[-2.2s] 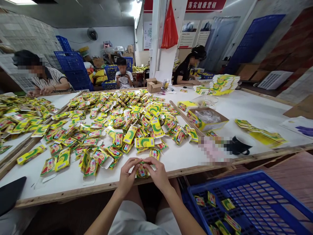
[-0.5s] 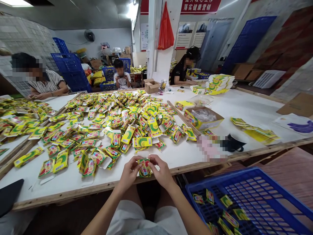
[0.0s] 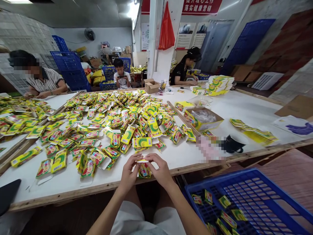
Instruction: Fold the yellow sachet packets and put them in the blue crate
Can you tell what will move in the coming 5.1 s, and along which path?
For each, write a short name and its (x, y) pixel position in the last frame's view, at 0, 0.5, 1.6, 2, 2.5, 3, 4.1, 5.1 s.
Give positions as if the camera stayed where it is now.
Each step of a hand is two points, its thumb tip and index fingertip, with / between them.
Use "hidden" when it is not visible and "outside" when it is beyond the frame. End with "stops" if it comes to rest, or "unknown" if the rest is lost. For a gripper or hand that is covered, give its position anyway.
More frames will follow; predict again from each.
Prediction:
yellow sachet packet: (142, 142) (142, 142) (145, 146) (141, 150) (144, 166) (143, 166) (142, 168) hidden
yellow sachet packet: hidden hidden hidden hidden (141, 145) (141, 145) (141, 145) (140, 160)
left hand: (141, 163)/(143, 159) (143, 159)/(144, 158) (140, 148)/(140, 137) (143, 154)/(144, 153) (142, 161)/(139, 154) (140, 162)/(142, 157) (139, 162)/(142, 158) (135, 157)/(136, 151)
right hand: (147, 162)/(145, 161) (147, 158)/(146, 160) (210, 183)/(206, 179) (153, 163)/(149, 157) (150, 161)/(150, 158) (146, 158)/(143, 157) (149, 162)/(146, 162) (144, 159)/(146, 151)

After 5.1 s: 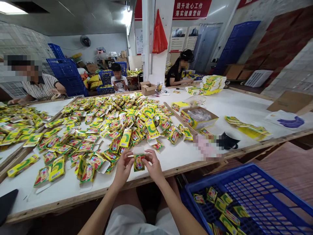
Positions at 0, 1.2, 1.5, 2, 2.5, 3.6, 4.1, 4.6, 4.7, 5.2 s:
yellow sachet packet: (139, 162) (141, 168) (140, 170) hidden hidden hidden hidden hidden hidden hidden
yellow sachet packet: (126, 138) (126, 138) (126, 138) (125, 137) (142, 166) (140, 168) (146, 167) hidden hidden hidden
yellow sachet packet: hidden hidden hidden hidden hidden hidden hidden (112, 137) (135, 145) (142, 165)
left hand: (134, 159)/(134, 154) (138, 159)/(139, 158) (138, 163)/(140, 162) (128, 139)/(125, 134) (141, 165)/(140, 157) (138, 159)/(139, 159) (133, 161)/(135, 154) (116, 139)/(118, 140) (125, 144)/(128, 146) (137, 158)/(136, 154)
right hand: (143, 160)/(144, 153) (141, 157)/(140, 158) (141, 162)/(140, 162) (202, 176)/(201, 176) (146, 159)/(145, 155) (141, 157)/(139, 158) (153, 162)/(149, 162) (185, 166)/(183, 167) (169, 162)/(167, 160) (146, 159)/(148, 156)

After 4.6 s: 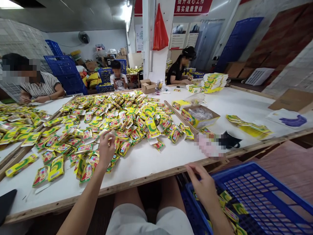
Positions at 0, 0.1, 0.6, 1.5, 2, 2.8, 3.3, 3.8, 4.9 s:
yellow sachet packet: (112, 136) (135, 144) (142, 165) (141, 168) (141, 170) hidden hidden hidden hidden
yellow sachet packet: hidden hidden hidden hidden hidden (139, 160) (139, 168) (138, 168) (161, 168)
left hand: (115, 138)/(117, 139) (125, 143)/(128, 146) (137, 158)/(136, 154) (139, 160)/(140, 159) (138, 165)/(141, 161) (134, 160)/(131, 150) (136, 161)/(137, 158) (135, 162)/(136, 158) (132, 156)/(130, 149)
right hand: (186, 167)/(184, 167) (170, 162)/(168, 160) (147, 158)/(148, 156) (143, 159)/(141, 157) (145, 162)/(143, 162) (150, 159)/(149, 154) (143, 159)/(140, 159) (142, 159)/(139, 158) (165, 161)/(161, 161)

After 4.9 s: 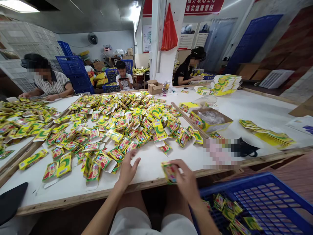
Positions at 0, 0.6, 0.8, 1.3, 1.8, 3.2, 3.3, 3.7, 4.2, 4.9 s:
yellow sachet packet: (132, 147) (144, 161) (142, 161) (147, 169) (144, 170) hidden hidden hidden hidden hidden
yellow sachet packet: hidden (153, 145) (153, 145) (153, 145) (153, 145) (153, 145) (154, 146) (142, 162) (144, 171) (143, 171)
left hand: (138, 157)/(137, 150) (145, 165)/(139, 155) (146, 166)/(138, 156) (146, 165)/(142, 155) (142, 162)/(142, 157) (143, 166)/(143, 165) (141, 165)/(141, 164) (141, 159)/(135, 154) (142, 162)/(141, 158) (141, 159)/(141, 159)
right hand: (174, 166)/(170, 165) (153, 162)/(155, 157) (149, 157)/(153, 153) (151, 161)/(152, 157) (148, 159)/(146, 157) (164, 147)/(164, 143) (156, 148)/(156, 143) (146, 166)/(144, 161) (148, 160)/(146, 158) (145, 158)/(144, 160)

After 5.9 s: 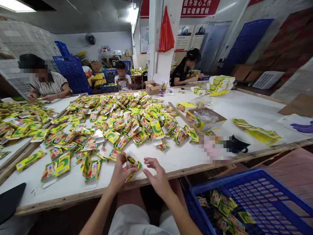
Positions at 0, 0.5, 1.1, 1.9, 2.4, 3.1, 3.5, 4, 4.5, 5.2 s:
yellow sachet packet: (134, 162) (147, 167) (146, 167) (152, 166) hidden hidden hidden hidden hidden hidden
yellow sachet packet: (128, 172) (126, 170) (126, 170) (134, 166) (153, 167) (145, 166) (143, 168) (142, 168) (158, 166) hidden
yellow sachet packet: (115, 156) (115, 156) (115, 156) (115, 156) (115, 156) (115, 156) (115, 156) (115, 156) (118, 157) (145, 168)
left hand: (134, 166)/(127, 156) (146, 161)/(147, 158) (144, 158)/(144, 156) (142, 162)/(140, 155) (143, 167)/(155, 159) (144, 164)/(141, 154) (141, 161)/(140, 156) (140, 156)/(140, 157) (126, 157)/(125, 152) (141, 160)/(140, 156)
right hand: (147, 167)/(147, 164) (151, 159)/(148, 158) (147, 156)/(146, 157) (157, 158)/(155, 158) (156, 161)/(156, 155) (150, 160)/(148, 155) (146, 156)/(144, 153) (143, 154)/(142, 157) (161, 158)/(159, 158) (149, 162)/(148, 156)

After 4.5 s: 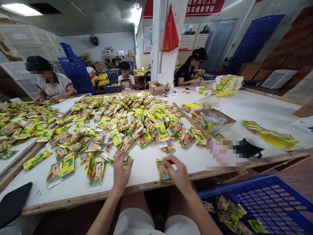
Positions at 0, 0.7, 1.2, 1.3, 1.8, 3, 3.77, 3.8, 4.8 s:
yellow sachet packet: (123, 159) (151, 171) (149, 171) (150, 171) (151, 171) hidden hidden hidden hidden
yellow sachet packet: hidden hidden hidden hidden hidden (149, 158) (150, 170) stops
left hand: (131, 159)/(129, 154) (146, 162)/(145, 158) (146, 163)/(146, 160) (147, 163)/(147, 159) (149, 161)/(148, 159) (148, 163)/(145, 164) (149, 167)/(148, 161) (148, 166)/(149, 162) (150, 163)/(151, 162)
right hand: (168, 161)/(166, 161) (155, 164)/(153, 159) (151, 163)/(150, 163) (151, 161)/(149, 160) (151, 160)/(150, 159) (170, 168)/(169, 167) (154, 164)/(152, 159) (153, 163)/(152, 160) (152, 161)/(151, 161)

